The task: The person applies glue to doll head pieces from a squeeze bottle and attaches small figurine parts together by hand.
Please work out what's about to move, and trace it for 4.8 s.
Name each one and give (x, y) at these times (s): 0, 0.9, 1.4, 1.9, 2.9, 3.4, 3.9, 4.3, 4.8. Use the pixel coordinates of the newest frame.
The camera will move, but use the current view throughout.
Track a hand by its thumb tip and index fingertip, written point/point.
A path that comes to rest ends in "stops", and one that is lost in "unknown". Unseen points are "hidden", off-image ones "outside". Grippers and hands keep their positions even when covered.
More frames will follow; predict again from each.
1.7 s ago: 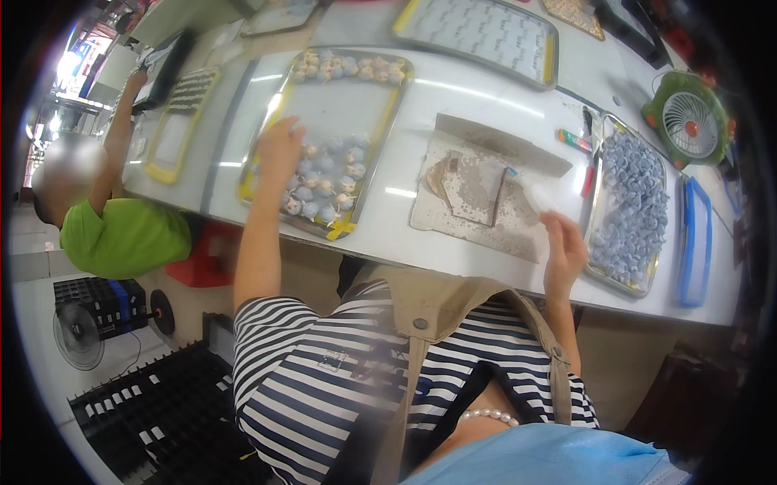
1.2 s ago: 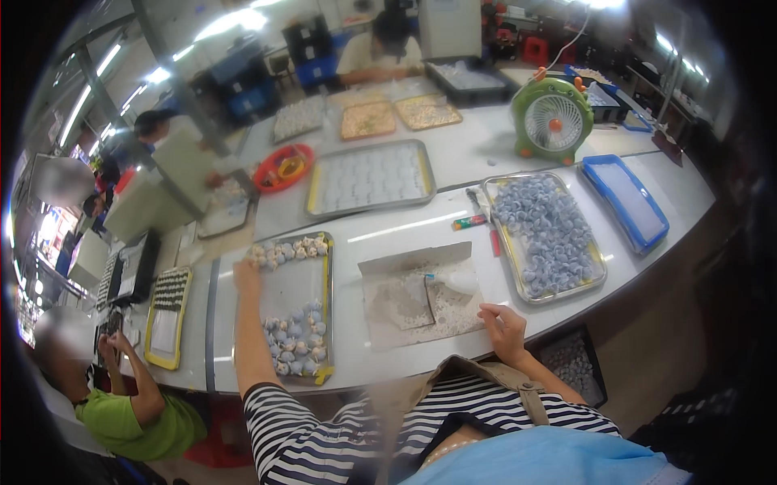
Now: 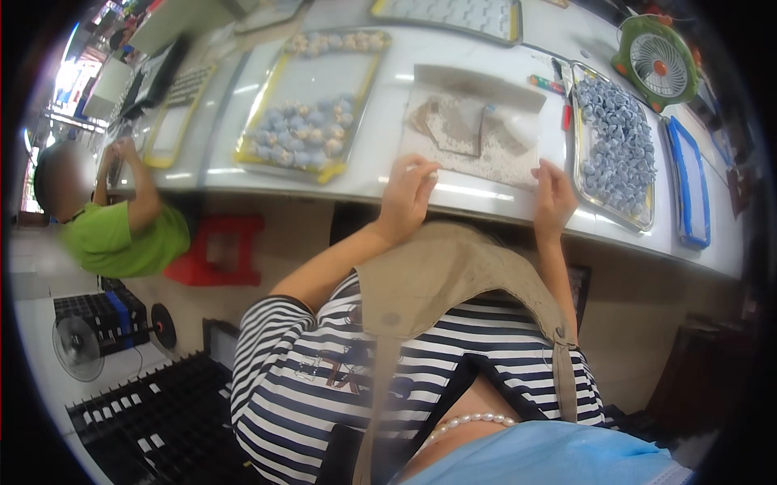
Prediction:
white squeeze glue bottle with blue nozzle: (515, 125) (515, 125) (547, 126) (548, 134) (545, 118) (542, 109) (520, 92) (514, 94) (514, 94)
small cream doll head with blue hair: (430, 176) (487, 77) (497, 64) (495, 70) (498, 68) (498, 66) (514, 57) (531, 70) (521, 63)
left hand: (430, 181)/(437, 168) (490, 84)/(488, 71) (499, 66)/(498, 60) (498, 76)/(495, 66) (502, 73)/(497, 65) (501, 71)/(497, 63) (505, 52)/(516, 54) (529, 69)/(530, 66) (524, 69)/(522, 58)
right hand: (545, 172)/(544, 162) (525, 99)/(533, 92) (542, 77)/(548, 74) (536, 72)/(547, 72) (533, 73)/(547, 70) (531, 72)/(545, 69) (539, 76)/(541, 75) (589, 70)/(589, 66) (532, 75)/(534, 75)

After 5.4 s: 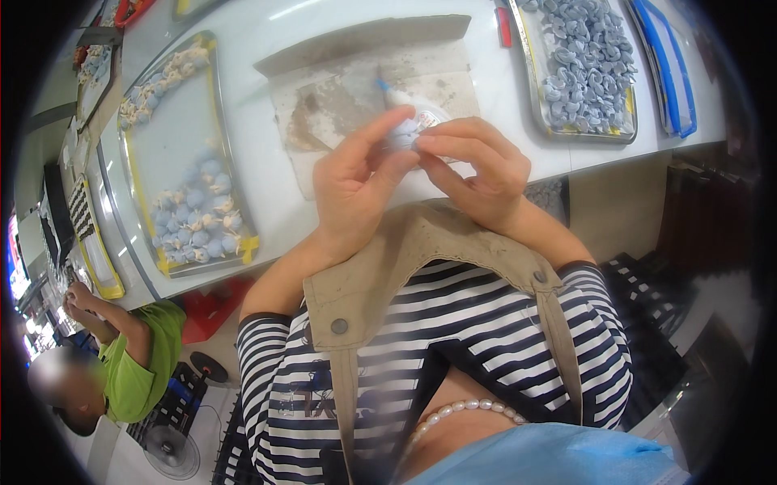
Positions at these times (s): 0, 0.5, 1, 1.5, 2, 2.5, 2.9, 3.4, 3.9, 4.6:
small cream doll head with blue hair: (401, 137) (405, 138) (406, 137) (417, 149) (422, 161) (431, 129) outside outside outside outside
small light blue doll hair piece: (410, 141) (411, 141) (411, 140) (423, 156) (428, 166) (437, 136) outside outside outside outside
left hand: (412, 155)/(405, 113) (409, 153)/(405, 119) (412, 157)/(413, 124) (417, 173)/(422, 128) (419, 180)/(430, 151) (415, 149)/(370, 31) unknown
right hand: (428, 152)/(427, 138) (436, 148)/(428, 135) (437, 146)/(432, 135) (424, 178)/(403, 110) (427, 179)/(408, 131) (422, 174)/(409, 118) (359, 108)/outside (254, 35)/outside (286, 19)/outside (270, 33)/(248, 3)

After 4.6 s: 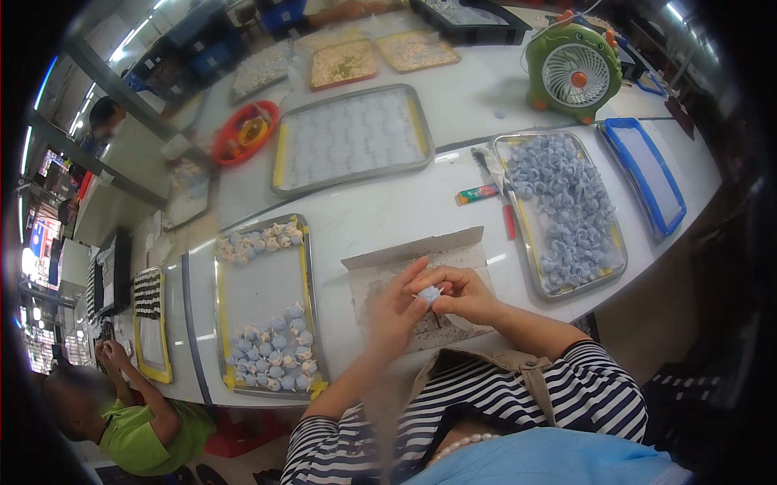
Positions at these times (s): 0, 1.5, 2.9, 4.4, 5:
small cream doll head with blue hair: (429, 293) (426, 298) (416, 294) (435, 316) (439, 326)
small light blue doll hair piece: (431, 296) (427, 300) (417, 294) (436, 317) (440, 327)
left hand: (425, 300)/(420, 260) (422, 307)/(422, 267) (432, 321)/(428, 297) (454, 354)/(455, 322) (447, 361)/(448, 332)
right hand: (428, 306)/(415, 288) (427, 308)/(412, 295) (461, 300)/(453, 274) (449, 343)/(421, 328) (444, 359)/(417, 346)

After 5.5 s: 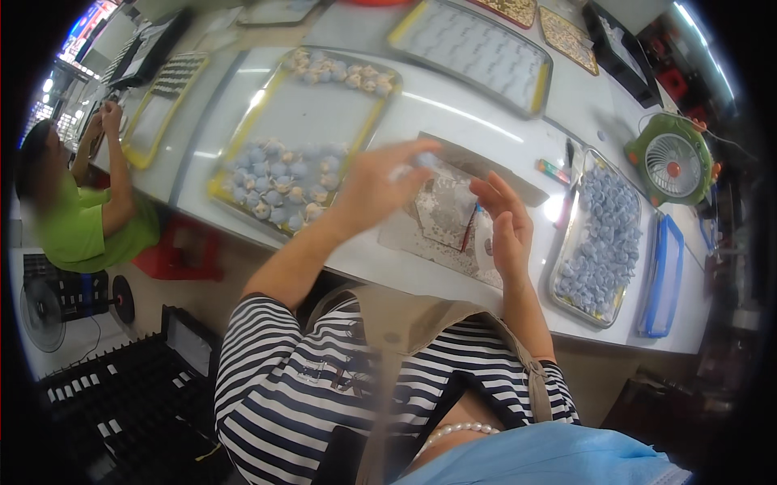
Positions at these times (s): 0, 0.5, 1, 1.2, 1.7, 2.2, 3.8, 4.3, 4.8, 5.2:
small cream doll head with blue hair: (424, 160) (338, 149) (315, 155) (296, 156) (307, 152) stops
small light blue doll hair piece: (426, 160) (340, 149) (316, 156) (297, 157) (307, 151) stops
left hand: (421, 170)/(430, 143) (401, 151)/(387, 129) (377, 175)/(368, 152) (327, 168)/(321, 149) (236, 162)/(235, 158) (247, 158)/(245, 154) outside outside/(642, 443) unknown
right hand: (500, 210)/(491, 175) (553, 223)/(545, 199) (581, 229)/(574, 214) (577, 243)/(570, 230) (457, 260)/(461, 253) (469, 248)/(474, 239) unknown

